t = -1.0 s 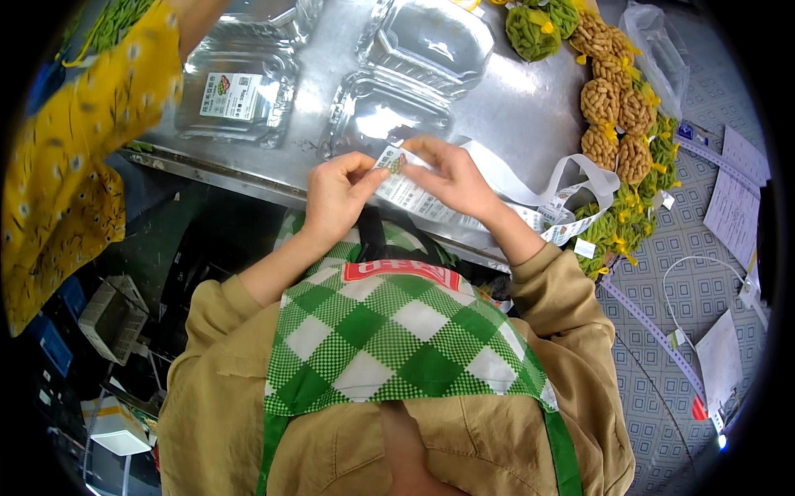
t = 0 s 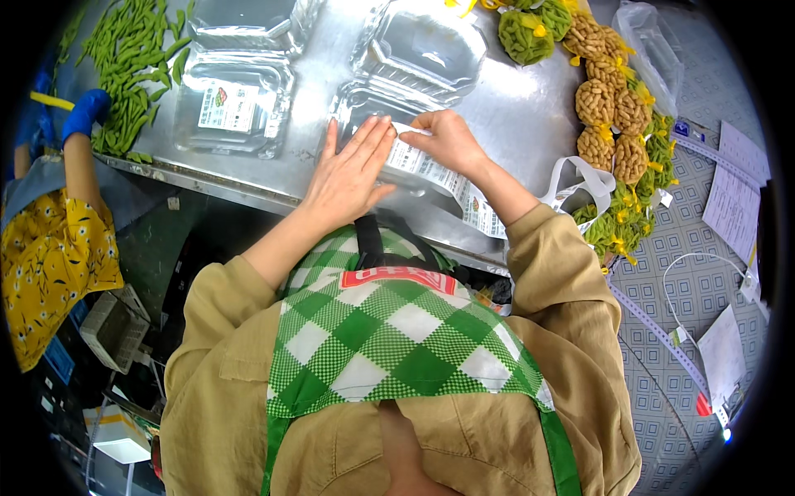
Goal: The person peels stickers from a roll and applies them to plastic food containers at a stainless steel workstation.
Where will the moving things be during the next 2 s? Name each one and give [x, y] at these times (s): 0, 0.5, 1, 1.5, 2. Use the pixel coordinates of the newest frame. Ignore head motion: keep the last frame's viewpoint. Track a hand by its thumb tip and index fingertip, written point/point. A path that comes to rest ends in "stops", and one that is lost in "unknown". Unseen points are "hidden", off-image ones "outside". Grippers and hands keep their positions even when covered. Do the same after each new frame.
strip of white printed stickers: [445, 177] [474, 180] [459, 188] [453, 177] [456, 177]
left hand: [387, 186]/[392, 132] [396, 213]/[420, 160] [363, 134]/[388, 151] [382, 150]/[374, 151] [393, 161]/[390, 134]
right hand: [401, 139]/[413, 133] [479, 170]/[494, 175] [469, 179]/[476, 188] [448, 161]/[458, 161] [445, 158]/[453, 153]

